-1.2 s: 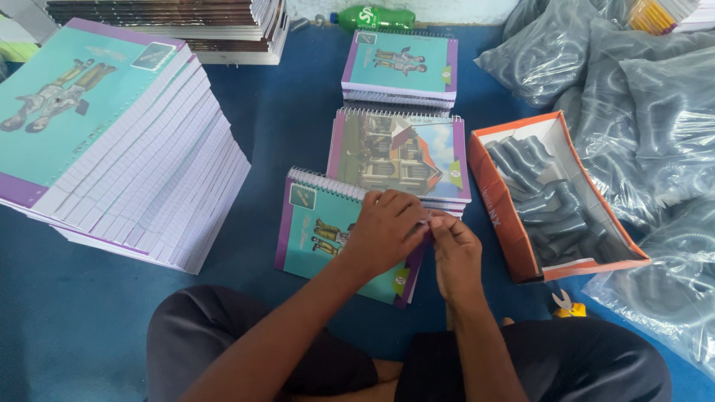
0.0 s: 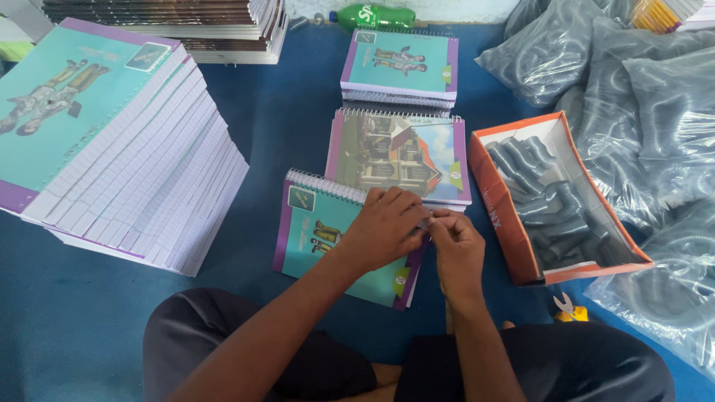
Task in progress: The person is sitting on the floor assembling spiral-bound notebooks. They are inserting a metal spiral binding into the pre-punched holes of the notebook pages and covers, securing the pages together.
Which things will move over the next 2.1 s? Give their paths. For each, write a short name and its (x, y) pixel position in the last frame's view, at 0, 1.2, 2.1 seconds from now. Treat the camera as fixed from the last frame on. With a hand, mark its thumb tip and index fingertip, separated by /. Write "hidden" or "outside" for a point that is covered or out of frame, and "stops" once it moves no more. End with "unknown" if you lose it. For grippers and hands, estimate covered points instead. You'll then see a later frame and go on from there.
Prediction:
teal spiral-bound notebook: (349, 241) (359, 241) (391, 234)
left hand: (422, 233)/(424, 216) (314, 212)/(305, 191) (338, 232)/(327, 203)
right hand: (432, 220)/(427, 223) (413, 240)/(442, 221) (445, 252)/(443, 239)

